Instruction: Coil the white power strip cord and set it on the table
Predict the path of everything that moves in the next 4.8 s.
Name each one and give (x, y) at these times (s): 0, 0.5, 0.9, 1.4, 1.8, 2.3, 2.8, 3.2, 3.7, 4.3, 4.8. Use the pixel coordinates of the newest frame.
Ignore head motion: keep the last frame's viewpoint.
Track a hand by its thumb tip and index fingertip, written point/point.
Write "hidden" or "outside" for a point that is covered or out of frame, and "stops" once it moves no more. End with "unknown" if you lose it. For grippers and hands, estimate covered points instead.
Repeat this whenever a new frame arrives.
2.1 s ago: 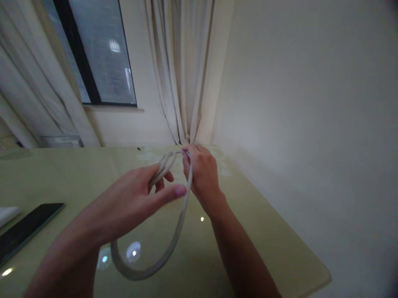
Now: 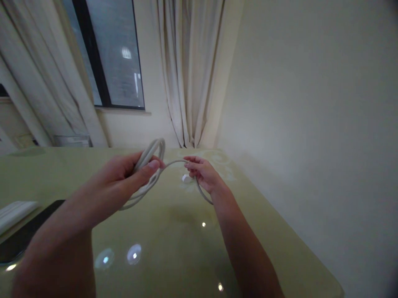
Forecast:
white power strip with cord: (159, 168) (182, 170) (155, 165) (109, 164) (112, 176) (152, 186) (159, 184) (166, 182) (169, 181) (178, 207) (185, 182)
right hand: (184, 166)/(184, 160) (198, 151)/(192, 143) (154, 171)/(175, 146) (118, 214)/(138, 171) (151, 191)/(156, 188) (181, 170)/(178, 169) (183, 159)/(185, 163) (199, 145)/(198, 138) (191, 152)/(183, 149) (181, 169)/(177, 163) (191, 157)/(196, 162)

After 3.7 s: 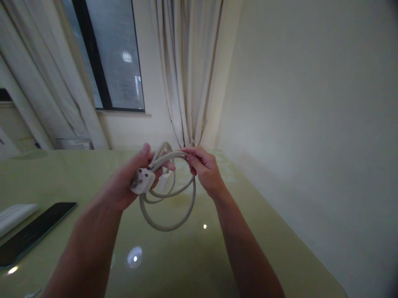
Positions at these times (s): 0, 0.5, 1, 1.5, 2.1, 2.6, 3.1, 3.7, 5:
white power strip with cord: (165, 184) (174, 210) (183, 184) (208, 181) (214, 179) (214, 179) (214, 179) (213, 180) (186, 191)
left hand: (154, 146)/(168, 166) (177, 192)/(180, 197) (158, 147)/(164, 158) (178, 183)/(178, 189) (172, 181)/(173, 189) (178, 206)/(170, 219) (180, 214)/(177, 222) (180, 218)/(182, 217) (165, 213)/(174, 203)
right hand: (187, 154)/(180, 151) (179, 171)/(174, 165) (188, 159)/(194, 163) (227, 164)/(221, 170) (226, 180)/(229, 177) (184, 214)/(186, 211) (185, 206)/(190, 212) (202, 197)/(206, 185) (185, 211)/(186, 202)

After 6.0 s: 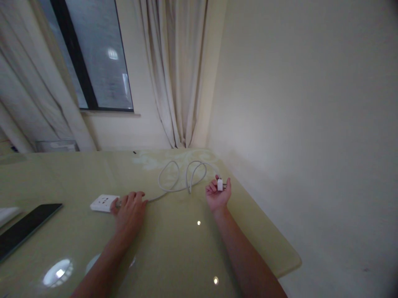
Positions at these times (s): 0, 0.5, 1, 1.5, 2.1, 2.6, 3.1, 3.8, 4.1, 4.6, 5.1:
white power strip with cord: (171, 187) (166, 190) (167, 191) (161, 196) (162, 198) (165, 199) (164, 200) (164, 196) (168, 197) (169, 196) (168, 199)
left hand: (144, 199)/(144, 197) (168, 201)/(172, 197) (168, 196)/(166, 199) (146, 190)/(139, 189) (149, 203)/(148, 192) (154, 193)/(154, 185) (154, 190)/(161, 191) (160, 194)/(157, 183) (158, 192)/(159, 186) (162, 195)/(170, 190) (162, 195)/(165, 201)
right hand: (228, 176)/(218, 178) (195, 182)/(189, 184) (164, 217)/(161, 200) (153, 243)/(142, 227) (186, 189)/(185, 186) (194, 188)/(199, 190) (189, 189)/(194, 191) (201, 184)/(205, 194) (203, 180)/(199, 191) (193, 184)/(192, 187) (197, 184)/(189, 200)

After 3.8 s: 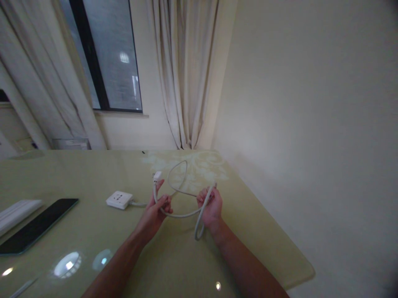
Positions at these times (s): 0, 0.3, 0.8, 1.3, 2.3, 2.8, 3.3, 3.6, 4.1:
white power strip with cord: (173, 197) (176, 198) (177, 196) (177, 200) (169, 203) (177, 205) (177, 191) (168, 195) (181, 189)
left hand: (169, 195)/(166, 183) (167, 192)/(167, 187) (171, 196)/(179, 191) (171, 195)/(174, 202) (150, 183)/(156, 184) (125, 179)/(131, 180) (133, 183)/(140, 184) (137, 183)/(144, 183) (151, 192)/(154, 190)
right hand: (209, 186)/(212, 197) (211, 183)/(207, 193) (201, 186)/(199, 189) (206, 187)/(197, 202) (225, 188)/(222, 206) (228, 215)/(223, 213) (226, 180)/(230, 176) (174, 194)/(177, 182) (161, 173)/(159, 179)

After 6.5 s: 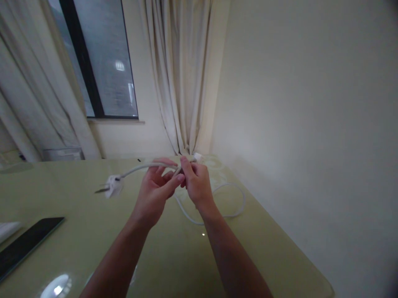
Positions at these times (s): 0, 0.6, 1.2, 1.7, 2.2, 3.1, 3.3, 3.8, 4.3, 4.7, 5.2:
white power strip with cord: (183, 186) (166, 188) (158, 212) (166, 202) (173, 191) (187, 195) (193, 193) (214, 188) (209, 184) (199, 185) (183, 186)
left hand: (183, 173)/(173, 165) (169, 166)/(159, 167) (151, 160)/(147, 159) (151, 164)/(154, 156) (115, 170)/(106, 166) (166, 167)/(169, 171) (173, 174)/(178, 170) (213, 247)/(204, 195) (192, 206)/(197, 207) (180, 176)/(181, 184) (156, 169)/(157, 177)
right hand: (181, 155)/(179, 178) (170, 180)/(165, 157) (156, 190)/(148, 174) (173, 171)/(164, 162) (205, 152)/(204, 155) (184, 161)/(186, 161) (196, 154)/(194, 160) (230, 145)/(224, 155) (216, 146)/(207, 156) (189, 159)/(189, 161) (209, 150)/(210, 152)

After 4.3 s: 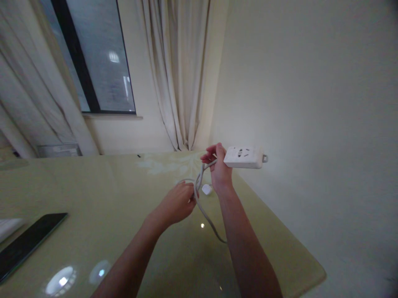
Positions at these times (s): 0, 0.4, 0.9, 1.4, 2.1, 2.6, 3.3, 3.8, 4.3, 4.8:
white power strip with cord: (211, 178) (201, 179) (186, 181) (179, 166) (184, 184) (174, 198) (181, 181) (171, 189) (177, 196) (172, 202)
left hand: (194, 200)/(199, 201) (183, 171)/(183, 179) (159, 164)/(159, 172) (133, 159)/(133, 165) (156, 166)/(154, 164) (173, 169)/(173, 174) (134, 153)/(139, 150) (154, 162)/(150, 141) (178, 166)/(181, 157) (170, 166)/(173, 162)
right hand: (219, 141)/(209, 151) (191, 155)/(191, 156) (211, 146)/(211, 147) (257, 149)/(258, 150) (226, 138)/(212, 146) (171, 169)/(177, 161) (187, 156)/(186, 159) (186, 165)/(178, 160) (182, 160)/(187, 152) (181, 172)/(174, 159)

